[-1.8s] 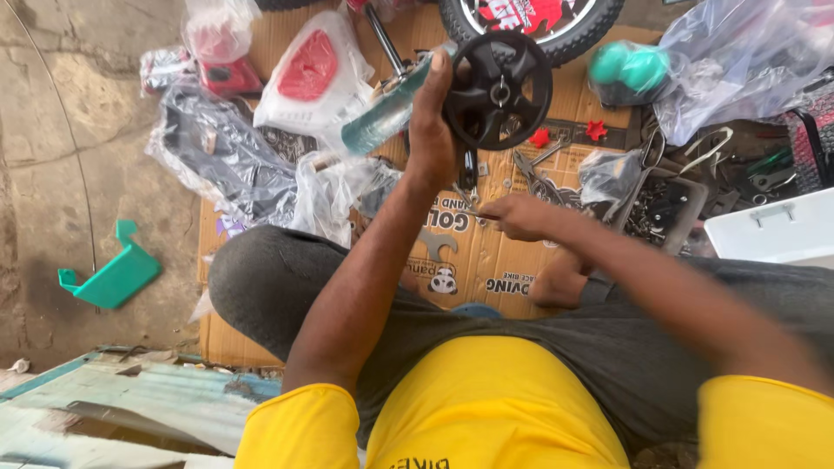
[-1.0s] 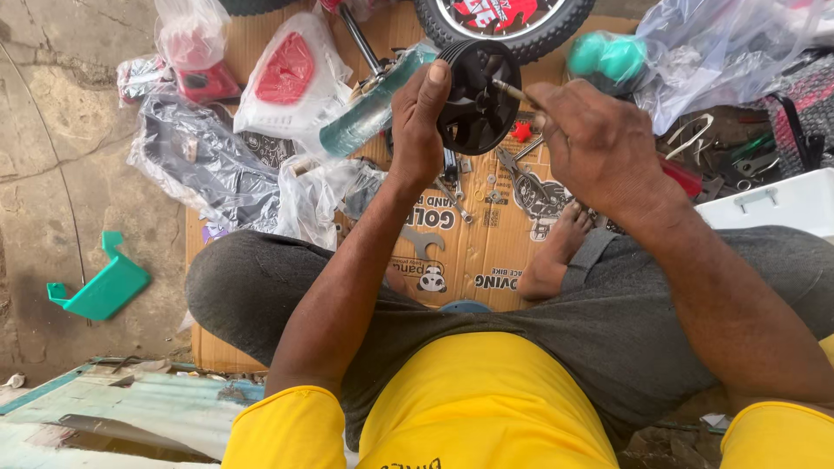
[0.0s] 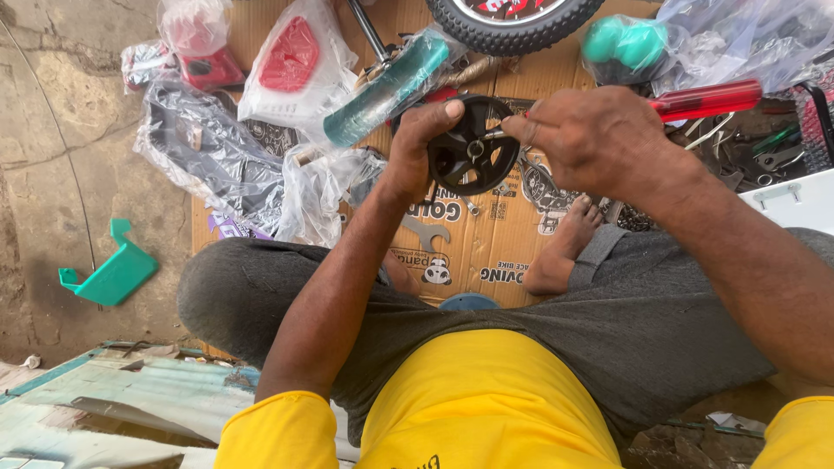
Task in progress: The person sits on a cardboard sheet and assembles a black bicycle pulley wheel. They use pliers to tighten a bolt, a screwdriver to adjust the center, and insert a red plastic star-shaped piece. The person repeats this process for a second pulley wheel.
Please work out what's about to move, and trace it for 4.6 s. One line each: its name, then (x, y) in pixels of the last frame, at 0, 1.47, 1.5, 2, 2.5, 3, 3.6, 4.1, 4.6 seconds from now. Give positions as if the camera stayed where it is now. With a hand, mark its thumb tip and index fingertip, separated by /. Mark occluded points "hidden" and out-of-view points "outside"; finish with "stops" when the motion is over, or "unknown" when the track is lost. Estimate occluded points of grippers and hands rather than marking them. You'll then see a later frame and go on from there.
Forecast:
black plastic spoked wheel: (472, 145) (494, 167) (494, 166) (513, 147) (506, 135) (500, 152) (519, 161) (457, 158) (444, 150)
red-handled screwdriver: (623, 113) (640, 159) (640, 161) (651, 162) (570, 177) (567, 178) (585, 168) (590, 160) (592, 145)
left hand: (452, 107)/(478, 120) (474, 130)/(490, 145) (476, 130)/(490, 145) (498, 136)/(502, 127) (474, 127)/(479, 93) (490, 146)/(476, 101) (497, 148)/(491, 126) (453, 147)/(440, 141) (557, 148)/(559, 164)
right hand: (544, 137)/(510, 123) (535, 163)/(535, 159) (533, 162)/(535, 159) (549, 152)/(553, 147) (550, 121)/(534, 138) (527, 136)/(517, 130) (550, 128)/(535, 122) (580, 97)/(562, 119) (635, 62)/(589, 83)

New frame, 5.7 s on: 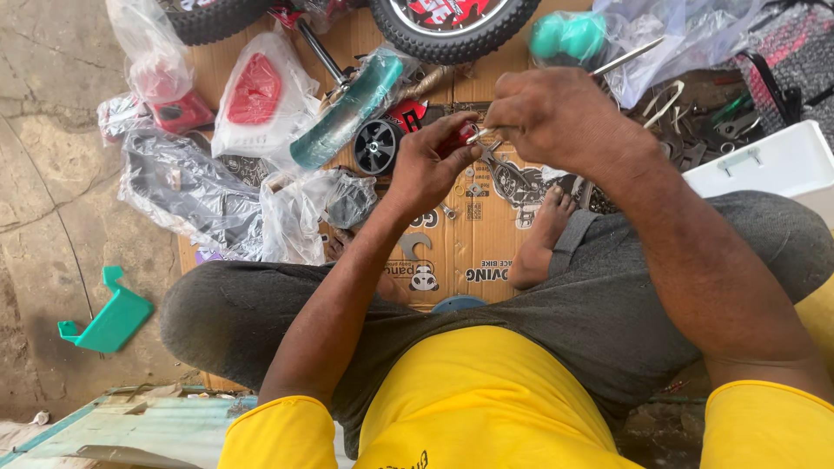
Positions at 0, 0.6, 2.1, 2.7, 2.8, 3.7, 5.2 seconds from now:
black plastic spoked wheel: (377, 147) (377, 147) (369, 145) (375, 141) (375, 140) (395, 147) (387, 130)
red-handled screwdriver: (554, 95) (547, 96) (505, 83) (511, 72) (508, 75) (494, 79) (468, 148)
left hand: (482, 152)/(474, 112) (472, 158)/(469, 129) (347, 144)/(343, 151) (358, 134)/(350, 131) (362, 138)/(356, 137) (389, 138)/(381, 132) (384, 133)/(357, 118)
right hand: (500, 123)/(498, 122) (489, 127)/(489, 123) (508, 36)/(496, 34) (506, 53)/(497, 50) (501, 55)/(491, 53) (481, 63)/(471, 60) (451, 150)/(451, 149)

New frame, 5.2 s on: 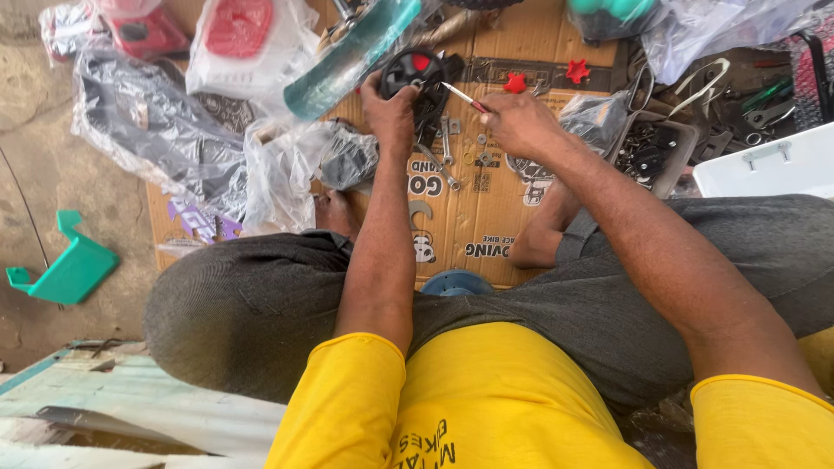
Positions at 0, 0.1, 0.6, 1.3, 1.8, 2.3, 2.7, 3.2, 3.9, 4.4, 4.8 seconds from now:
black plastic spoked wheel: (413, 86) (413, 80) (403, 81) (402, 78) (405, 68) (414, 69) (409, 71) (412, 72) (403, 75) stops
red-handled screwdriver: (502, 117) (496, 119) (468, 121) (467, 117) (480, 102) (504, 77) (464, 13) (494, 42) (468, 125) (457, 145) (443, 147)
left hand: (412, 89)/(382, 69) (409, 84)/(381, 62) (397, 77)/(376, 72) (396, 77)/(377, 66) (396, 68)/(382, 54) (411, 70)/(391, 51) (411, 77)/(390, 55) (411, 76)/(388, 53) (397, 73)/(375, 57) (402, 77)/(381, 59) (402, 74)/(382, 57)
right hand: (484, 118)/(483, 116) (481, 117)/(484, 120) (459, 117)/(457, 111) (455, 112)/(452, 107) (469, 101)/(461, 90) (466, 72)/(473, 70) (456, 49)/(469, 33) (450, 76)/(460, 73) (460, 112)/(449, 105) (444, 135)/(437, 122) (436, 141)/(428, 116)

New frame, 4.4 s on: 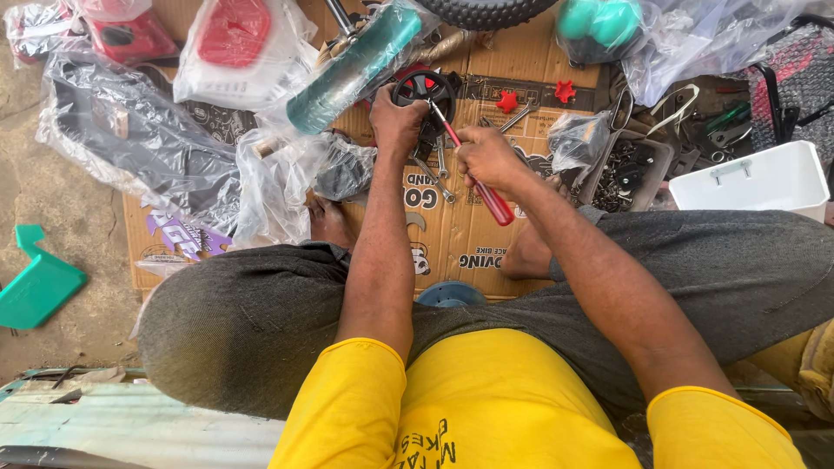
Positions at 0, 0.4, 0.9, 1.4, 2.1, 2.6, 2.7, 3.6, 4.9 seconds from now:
black plastic spoked wheel: (424, 100) (423, 97) (421, 93) (419, 97) (432, 81) (467, 68) (481, 57) (502, 15) outside
red-handled screwdriver: (469, 162) (455, 163) (459, 157) (478, 118) (427, 229) stops
metal pliers: (490, 132) (490, 132) (490, 132) (490, 132) (509, 130) (594, 45) (650, 20) (818, 41) (662, 34)
left hand: (422, 100)/(399, 82) (422, 97)/(400, 80) (417, 93)/(397, 75) (413, 93)/(402, 74) (427, 75)/(407, 53) (455, 66)/(447, 30) (464, 54)/(459, 7) (453, 0)/outside outside
right hand: (460, 153)/(451, 141) (451, 158)/(442, 135) (447, 148)/(441, 122) (479, 124)/(464, 105) (497, 153)/(510, 130) (576, 76)/(566, 42) (612, 77)/(596, 18) (595, 35)/(519, 65) (611, 105)/(603, 18)

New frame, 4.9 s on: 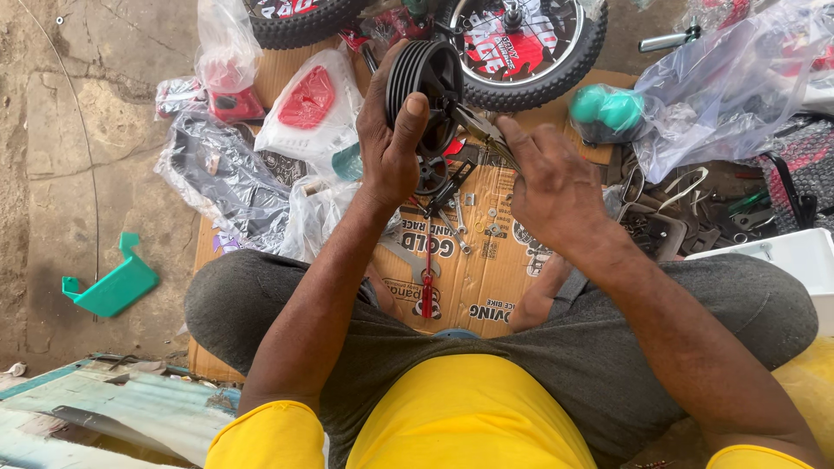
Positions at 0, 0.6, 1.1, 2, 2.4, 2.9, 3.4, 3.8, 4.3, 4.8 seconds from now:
black plastic spoked wheel: (425, 99) (432, 122) (431, 115) (425, 114) (429, 105) (426, 111) (455, 142) (452, 128) (449, 133) (429, 112)
red-handled screwdriver: (427, 272) (427, 272) (427, 272) (427, 272) (422, 271) (532, 203) (599, 130) (581, 123) (545, 155) (519, 163)
metal pliers: (490, 133) (492, 155) (522, 93) (494, 205) (485, 219) stops
left hand: (414, 102)/(404, 48) (446, 122)/(433, 70) (403, 94)/(404, 55) (419, 103)/(422, 91) (413, 98)/(417, 58) (409, 99)/(423, 68) (434, 87)/(460, 122) (437, 89)/(460, 111) (436, 126)/(445, 111) (412, 115)/(418, 97)
right hand: (525, 175)/(505, 119) (536, 177)/(499, 134) (504, 116)/(504, 137) (477, 195)/(482, 202) (415, 250)/(431, 255) (508, 219)/(497, 202) (530, 165)/(539, 141) (517, 149)/(533, 136) (494, 162)/(518, 165) (480, 144)/(492, 166)

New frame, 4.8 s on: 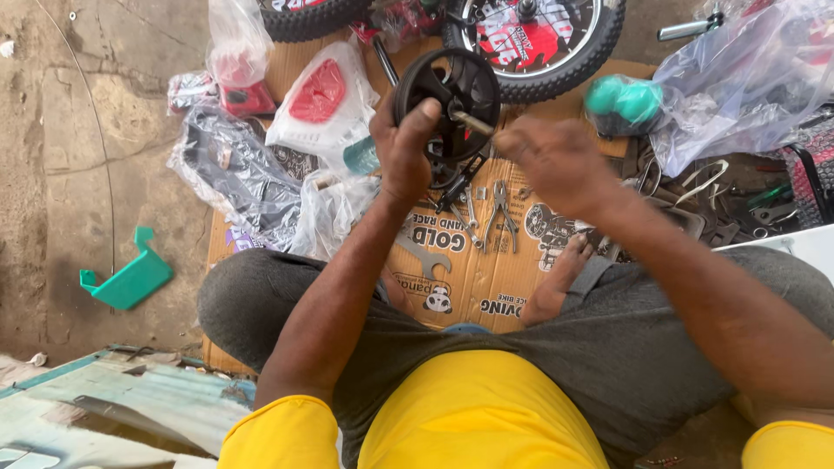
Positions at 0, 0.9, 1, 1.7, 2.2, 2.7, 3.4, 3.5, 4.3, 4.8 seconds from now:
black plastic spoked wheel: (447, 104) (446, 111) (443, 111) (422, 102) (429, 109) (463, 111) (482, 118) (478, 116) (457, 107) (451, 111)
red-handled screwdriver: (547, 156) (541, 157) (537, 160) (534, 181) (463, 222) (477, 236) stops
red plastic star-shaped cap: (533, 164) (533, 164) (533, 164) (533, 164) (533, 164) (531, 162) (553, 100) (548, 113) (483, 105) (467, 111)
left hand: (430, 108)/(434, 90) (425, 111)/(433, 91) (424, 113)/(430, 92) (408, 95)/(416, 82) (394, 77)/(416, 102) (404, 81)/(447, 95) (426, 85)/(475, 98) (424, 88)/(469, 96) (419, 100)/(450, 94) (424, 122)/(442, 96)
right hand: (498, 137)/(511, 159) (491, 145)/(515, 156) (488, 147)/(513, 156) (512, 171)/(507, 169) (454, 210)/(457, 210) (527, 166)/(530, 150) (573, 118)/(559, 87) (577, 121)/(560, 89) (480, 124)/(490, 97) (456, 138)/(472, 103)

